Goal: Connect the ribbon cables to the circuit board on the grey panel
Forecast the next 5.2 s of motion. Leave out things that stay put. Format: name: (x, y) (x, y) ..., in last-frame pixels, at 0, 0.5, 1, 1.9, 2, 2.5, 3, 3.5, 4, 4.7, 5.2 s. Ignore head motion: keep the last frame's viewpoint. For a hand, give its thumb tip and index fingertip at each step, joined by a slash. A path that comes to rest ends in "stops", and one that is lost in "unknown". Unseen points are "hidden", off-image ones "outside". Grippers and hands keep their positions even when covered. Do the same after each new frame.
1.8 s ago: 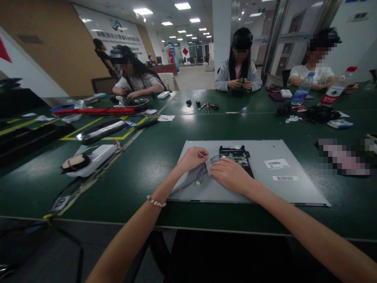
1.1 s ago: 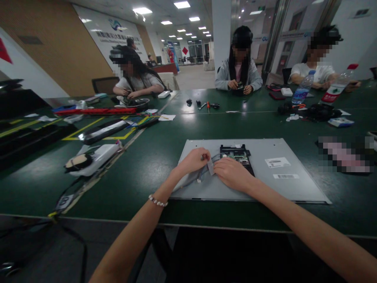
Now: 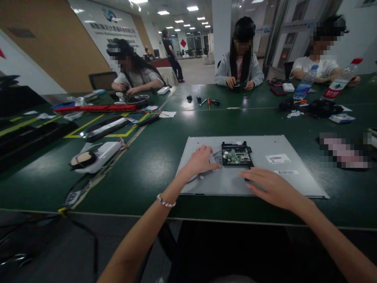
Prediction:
grey metal display panel: (247, 166) (247, 166) (245, 165) (226, 163) (216, 161) (187, 155) (173, 153) stops
circuit board in black bracket: (236, 156) (236, 156) (236, 156) (222, 155) (214, 155) (186, 149) (173, 146) (172, 144) (166, 139) stops
grey ribbon cable bundle: (196, 175) (216, 154) (216, 154) (187, 167) (179, 166) (152, 161) (140, 156) (138, 153) (138, 153) (142, 146) (137, 150)
white tape strip: (212, 160) (210, 158) (210, 158) (196, 155) (188, 156) (163, 152) (148, 150) (169, 128) stops
left hand: (218, 166)/(212, 154) (221, 165)/(212, 148) (213, 185)/(209, 166) (211, 189)/(208, 174) (211, 189)/(208, 174) (213, 189)/(209, 175) (177, 166)/(168, 152) (178, 158)/(166, 148) (173, 147)/(160, 141) (135, 145)/(137, 147) (161, 130)/(163, 127)
right hand: (251, 186)/(240, 177) (306, 178)/(302, 164) (301, 185)/(297, 169) (273, 184)/(273, 168) (263, 183)/(264, 167) (223, 173)/(228, 158) (202, 171)/(208, 156) (203, 172)/(207, 158) stops

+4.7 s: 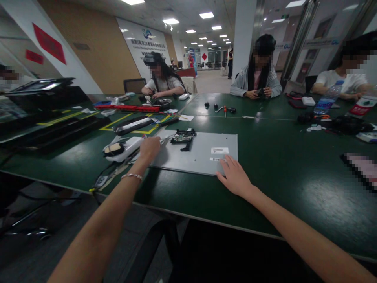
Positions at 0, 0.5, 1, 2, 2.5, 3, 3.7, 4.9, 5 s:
grey metal display panel: (192, 151) (192, 151) (191, 152) (210, 161) hidden hidden (233, 165) (245, 169) (246, 169)
circuit board in black bracket: (183, 138) (185, 139) (185, 139) (199, 145) hidden hidden (219, 149) (232, 151) (233, 151)
grey ribbon cable bundle: (163, 141) (158, 145) (166, 142) (175, 150) hidden hidden (195, 156) (208, 159) (208, 159)
left hand: (157, 140)/(158, 142) (181, 130)/(182, 127) (162, 141)/(158, 140) (165, 140)/(166, 141) unknown
right hand: (217, 173)/(221, 160) (216, 173)/(220, 160) (223, 176)/(223, 162) (266, 145)/(262, 143) (278, 142)/(274, 141) (283, 141)/(280, 140) (292, 141)/(291, 141) unknown

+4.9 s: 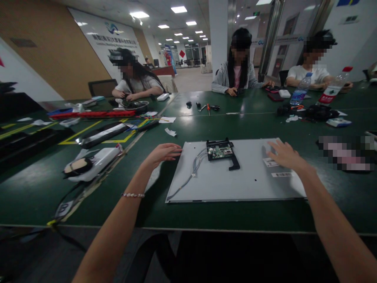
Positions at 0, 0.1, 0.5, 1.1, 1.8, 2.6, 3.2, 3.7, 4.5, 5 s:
grey metal display panel: (234, 169) (236, 169) (243, 170) stops
circuit board in black bracket: (220, 152) (221, 152) (226, 152) (228, 152) (242, 162) stops
grey ribbon cable bundle: (196, 164) (196, 163) (201, 164) (202, 164) (212, 172) (211, 175) stops
white tape strip: (171, 132) (171, 132) (171, 132) (171, 132) (171, 132) (172, 132) (173, 132) (223, 138) (224, 150) (224, 157)
left hand: (179, 148)/(180, 148) (180, 149)/(181, 148) (186, 150)/(185, 148) (186, 154)/(186, 148) (185, 151)/(185, 148) (174, 133)/(173, 134) (185, 135)/(186, 136) (219, 141)/(223, 140) (209, 150)/(209, 153) (218, 159)/(219, 162)

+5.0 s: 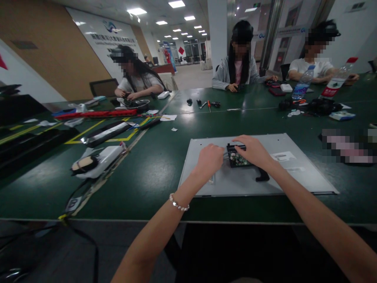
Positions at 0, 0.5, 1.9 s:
left hand: (219, 154)/(220, 157) (223, 148)/(225, 149) (223, 152)/(224, 153)
right hand: (237, 148)/(231, 143) (237, 155)/(226, 148) (235, 155)/(230, 157)

